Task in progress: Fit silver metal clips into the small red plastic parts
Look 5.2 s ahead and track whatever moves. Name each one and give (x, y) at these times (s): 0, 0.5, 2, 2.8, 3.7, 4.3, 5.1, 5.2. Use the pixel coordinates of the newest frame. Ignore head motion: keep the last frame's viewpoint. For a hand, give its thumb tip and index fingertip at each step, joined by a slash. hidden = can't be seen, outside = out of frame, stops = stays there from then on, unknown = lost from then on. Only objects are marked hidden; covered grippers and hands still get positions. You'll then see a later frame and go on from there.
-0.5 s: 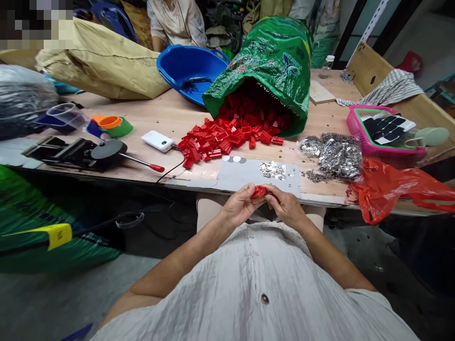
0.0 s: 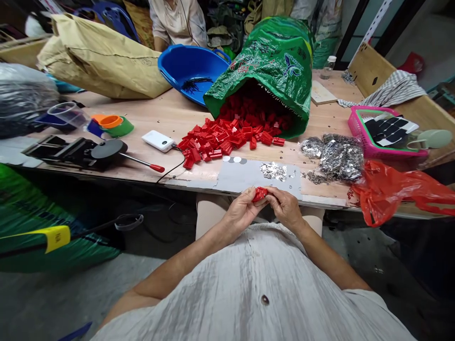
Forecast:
small red plastic part: hidden hidden hidden (256, 168) (257, 172) (256, 176) (257, 178) (258, 180)
small yellow-handled screwdriver: hidden hidden hidden (276, 162) (274, 171) (271, 173) (275, 170) (276, 173)
left hand: (257, 187)/(257, 190) (254, 187)/(253, 190) (256, 147)/(255, 144) (253, 170)/(259, 163) (255, 166)/(260, 161) (255, 170)/(263, 168) stops
right hand: (267, 196)/(261, 190) (265, 191)/(259, 187) (297, 167)/(296, 169) (271, 163)/(270, 165) (266, 170)/(264, 171) (265, 171)/(259, 173) (266, 172)/(268, 173) (264, 176)/(270, 175)

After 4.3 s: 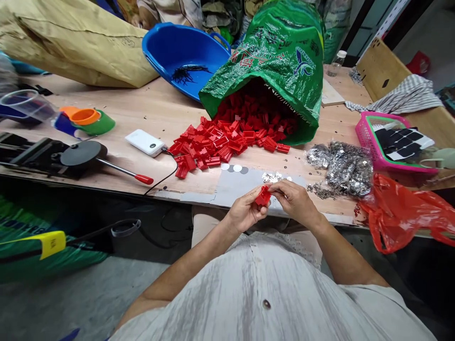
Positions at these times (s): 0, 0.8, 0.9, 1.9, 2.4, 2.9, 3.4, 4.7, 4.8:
small red plastic part: (263, 197) (264, 198) (265, 201) (269, 205) (268, 211) (264, 203) (258, 201) (261, 196) (261, 196)
small yellow-handled screwdriver: (280, 195) (284, 190) (285, 192) (287, 203) (287, 207) hidden hidden hidden hidden
left hand: (262, 189)/(270, 186) (263, 192)/(270, 186) (265, 193)/(272, 189) (272, 213)/(273, 203) (268, 218)/(270, 207) (264, 207)/(264, 199) (259, 205)/(258, 189) (261, 197)/(263, 183) (262, 198)/(264, 183)
right hand: (274, 192)/(267, 193) (274, 192)/(276, 192) (271, 196)/(278, 194) (275, 206)/(276, 199) (277, 214)/(279, 207) (296, 182)/(293, 181) (291, 182)/(288, 183) (268, 202)/(268, 206) (268, 203)/(268, 207)

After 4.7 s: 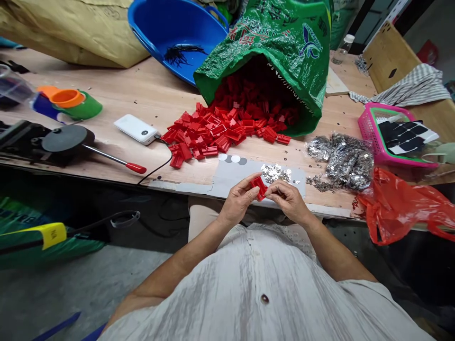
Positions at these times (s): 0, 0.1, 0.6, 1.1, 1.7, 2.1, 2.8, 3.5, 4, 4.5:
small red plastic part: (259, 188) (260, 188) (260, 188) (255, 189) (256, 189) (255, 187) (255, 189) (255, 189) (259, 198) (261, 211)
small yellow-handled screwdriver: hidden hidden (277, 191) (268, 194) (263, 193) (263, 194) (262, 193) (274, 192) hidden hidden
left hand: (260, 189)/(262, 174) (260, 189)/(263, 174) (261, 192)/(262, 178) (261, 195)/(264, 184) (260, 194)/(263, 186) (261, 195)/(263, 186) (260, 195)/(263, 187) (261, 194)/(258, 184) (256, 190)/(256, 196) (259, 205)/(256, 210)
right hand: (267, 194)/(266, 198) (267, 195)/(266, 199) (270, 196)/(267, 186) (270, 196)/(263, 192) (266, 196)/(261, 196) (266, 197)/(261, 195) (266, 196)/(260, 195) (275, 198)/(268, 187) (267, 204)/(259, 194) (277, 201)/(269, 195)

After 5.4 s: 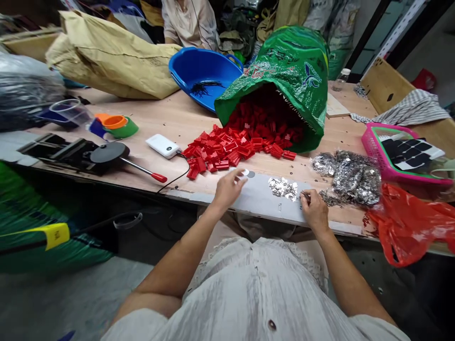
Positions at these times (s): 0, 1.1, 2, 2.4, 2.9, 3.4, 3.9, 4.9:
small red plastic part: hidden (242, 192) (262, 211) (265, 218) (267, 220) (269, 223) (273, 227) (274, 227)
small yellow-handled screwdriver: (306, 196) (310, 199) (283, 212) hidden hidden hidden (291, 216) (293, 223)
left hand: (245, 181)/(245, 173) (250, 196)/(244, 187) (265, 213)/(262, 196) (264, 209)/(274, 211) (266, 211)/(275, 214) (269, 214)/(278, 211) (276, 216)/(279, 211) (277, 234)/(280, 224)
right hand: (302, 195)/(303, 195) (304, 196)/(305, 194) (274, 213)/(273, 213) (279, 216)/(272, 216) (281, 218)/(272, 218) (282, 219)/(274, 218) (279, 222)/(285, 218) (280, 227)/(282, 218)

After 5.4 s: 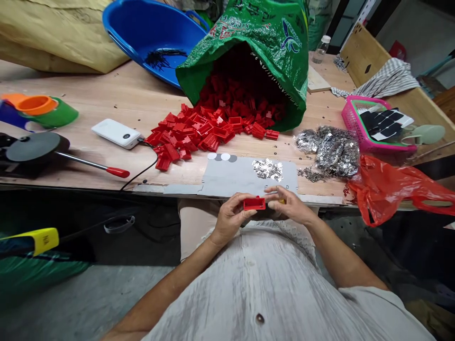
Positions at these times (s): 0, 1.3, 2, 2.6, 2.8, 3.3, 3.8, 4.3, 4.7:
small red plastic part: (255, 204) (253, 199) (250, 195) (245, 189) (246, 189) (245, 190) (244, 191) (245, 197) (247, 195)
small yellow-handled screwdriver: (281, 200) (274, 194) (276, 192) (263, 193) (262, 193) (255, 195) (258, 191) hidden hidden
left hand: (257, 211)/(255, 200) (257, 206)/(258, 188) (255, 202)/(251, 182) (249, 196)/(251, 184) (248, 196)/(253, 184) (249, 196)/(253, 186) (250, 198)/(250, 187) (241, 191)/(238, 198) (241, 188)/(242, 192)
right hand: (269, 201)/(268, 194) (258, 200)/(264, 195) (263, 197)/(266, 195) (260, 196)/(255, 192) (260, 196)/(255, 194) (259, 196)/(253, 196) (260, 194)/(254, 191) (254, 201)/(244, 190) (254, 198)/(245, 190)

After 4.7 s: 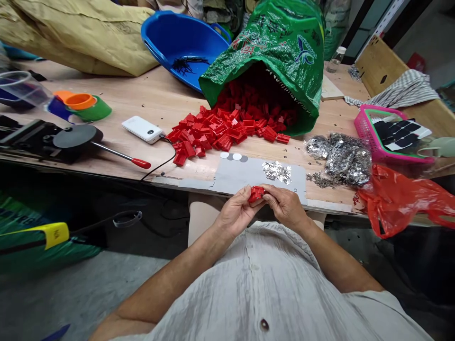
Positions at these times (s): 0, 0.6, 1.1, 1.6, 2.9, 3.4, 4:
small red plastic part: (257, 193) (254, 209) hidden hidden hidden hidden hidden
small red plastic part: (282, 139) (282, 139) (281, 137) (273, 157) (260, 196) stops
small yellow-handled screwdriver: hidden hidden hidden hidden (296, 184) (280, 200) hidden
left hand: (252, 186)/(253, 189) (253, 203)/(250, 206) (248, 208)/(248, 202) (253, 197)/(261, 198) (268, 206)/(259, 192) (268, 205)/(267, 192) (269, 206)/(267, 194)
right hand: (263, 196)/(255, 188) (279, 175)/(274, 172) (285, 143)/(284, 133) (278, 162)/(274, 160) (289, 186)/(289, 186) (272, 198)/(267, 199) (274, 199)/(267, 199)

